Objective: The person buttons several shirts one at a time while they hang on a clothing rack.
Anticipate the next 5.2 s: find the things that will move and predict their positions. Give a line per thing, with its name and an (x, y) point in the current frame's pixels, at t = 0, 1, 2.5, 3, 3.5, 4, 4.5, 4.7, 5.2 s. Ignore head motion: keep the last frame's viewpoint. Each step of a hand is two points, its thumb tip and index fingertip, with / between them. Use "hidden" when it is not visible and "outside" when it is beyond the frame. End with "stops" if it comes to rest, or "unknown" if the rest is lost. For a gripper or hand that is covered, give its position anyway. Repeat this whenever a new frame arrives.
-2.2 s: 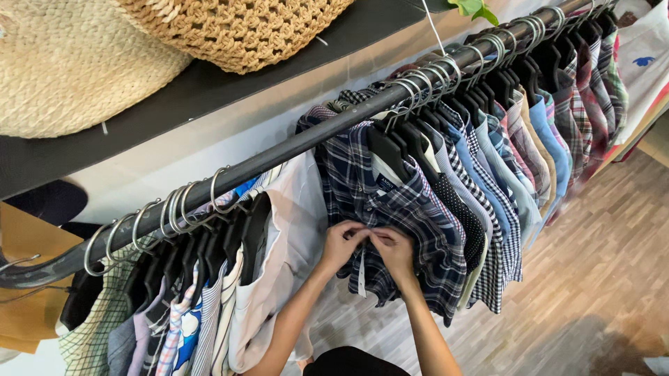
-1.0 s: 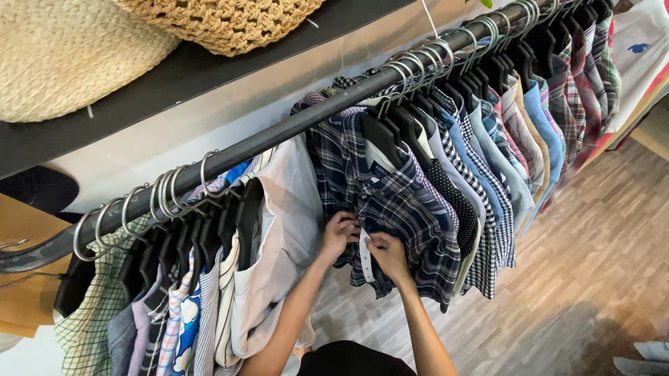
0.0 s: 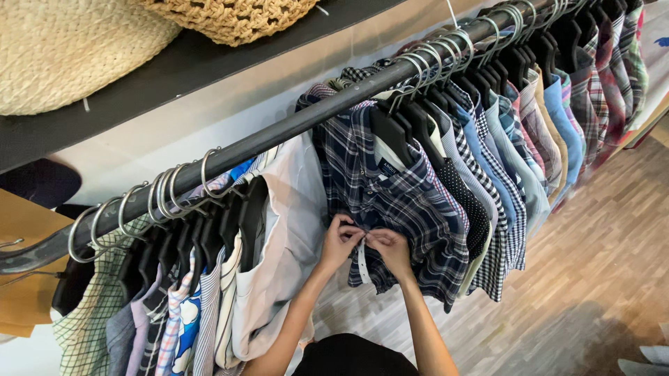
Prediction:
left hand: (362, 233)/(352, 224) (356, 250)/(357, 242) (356, 258)/(355, 256) (358, 277)/(357, 264) (368, 297)/(367, 288) (366, 301)/(362, 300) (361, 308)/(362, 307) (360, 308)/(358, 306) (350, 306)/(353, 308)
right hand: (366, 241)/(366, 232) (361, 251)/(365, 244) (358, 263)/(359, 256) (362, 277)/(366, 265) (376, 290)/(375, 281) (373, 305)/(373, 295) (369, 314)/(366, 304) (361, 315)/(358, 310) (355, 324)/(356, 316)

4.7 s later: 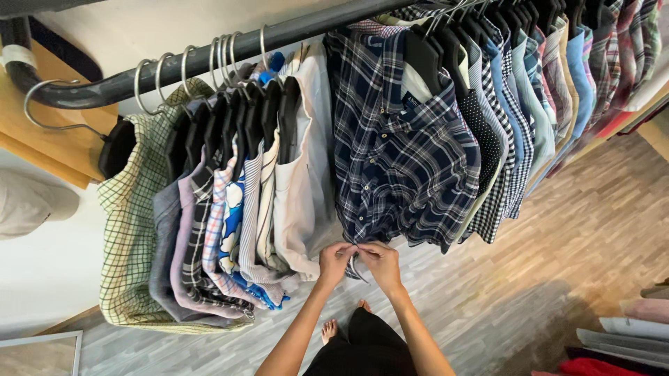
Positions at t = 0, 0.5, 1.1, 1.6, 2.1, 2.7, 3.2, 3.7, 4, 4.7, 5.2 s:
navy plaid shirt: (399, 148) (398, 152) (397, 151) (401, 153) (400, 154) (398, 152) (396, 151) (397, 152) (398, 151) (337, 134) (310, 163)
left hand: (357, 247)/(355, 245) (347, 246)/(349, 248) (350, 248)/(352, 252) (348, 270)/(352, 256) (342, 268)/(340, 267) (350, 270)/(347, 269) (350, 269)/(351, 268) (347, 269)/(346, 266) (344, 271)/(341, 266) (362, 312)/(364, 309) (334, 213)/(335, 206)
right hand: (358, 251)/(356, 245) (352, 259)/(353, 252) (353, 258)/(355, 256) (357, 268)/(365, 261) (358, 271)/(362, 267) (356, 271)/(359, 268) (358, 276)/(357, 266) (354, 277)/(353, 269) (364, 262)/(363, 250) (351, 191)/(362, 159) (353, 182)/(353, 169)

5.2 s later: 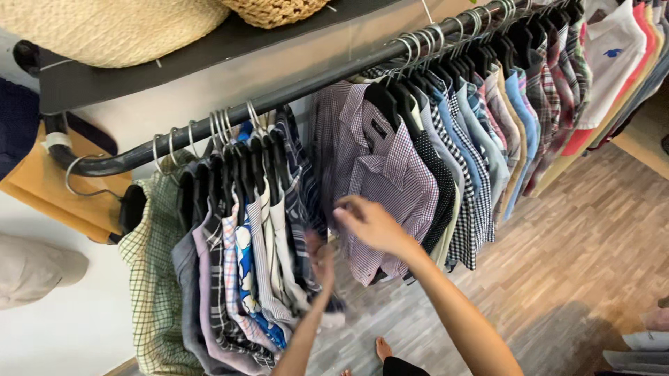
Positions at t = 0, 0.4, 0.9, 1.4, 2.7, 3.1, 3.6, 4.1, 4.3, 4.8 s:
purple gingham shirt: (378, 183) (376, 187) (382, 168) (384, 152) (382, 153) (378, 163) (377, 162) (395, 173) (402, 177) (404, 179)
left hand: (329, 249)/(330, 243) (354, 191)/(341, 176) (370, 176)/(372, 170) (366, 174)/(368, 161) (363, 189)/(363, 187) (365, 199)/(365, 194) (366, 203)/(364, 203) (363, 204)/(362, 202) (362, 207)/(363, 206) (355, 209)/(358, 208)
right hand: (337, 214)/(337, 203) (372, 211)/(376, 196) (382, 204)/(385, 181) (379, 176)/(387, 177) (371, 186)/(368, 186) (368, 196)/(370, 190) (364, 201)/(365, 196) (368, 207)/(369, 199) (371, 209)/(371, 201) (370, 213)/(369, 208)

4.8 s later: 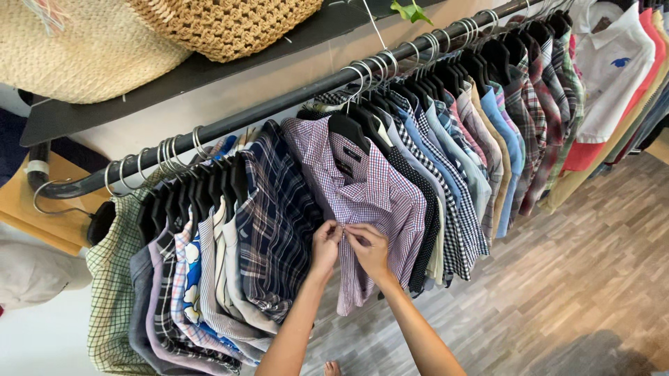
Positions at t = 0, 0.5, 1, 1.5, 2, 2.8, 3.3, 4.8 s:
purple gingham shirt: (361, 204) (364, 205) (367, 204) (363, 201) (364, 202) (368, 205) (344, 200) (367, 205)
left hand: (340, 227)/(343, 226) (342, 234)/(345, 231) (352, 246)/(352, 241) (342, 247)/(339, 249) (342, 247)/(340, 249) (341, 250)/(343, 250) (333, 251)/(336, 253) (340, 268)/(339, 269)
right hand: (346, 233)/(344, 229) (345, 234)/(348, 224) (360, 246)/(362, 234) (353, 253)/(353, 245) (352, 251)/(354, 245) (347, 253)/(348, 248) (342, 254)/(343, 252) (350, 272)/(352, 270)

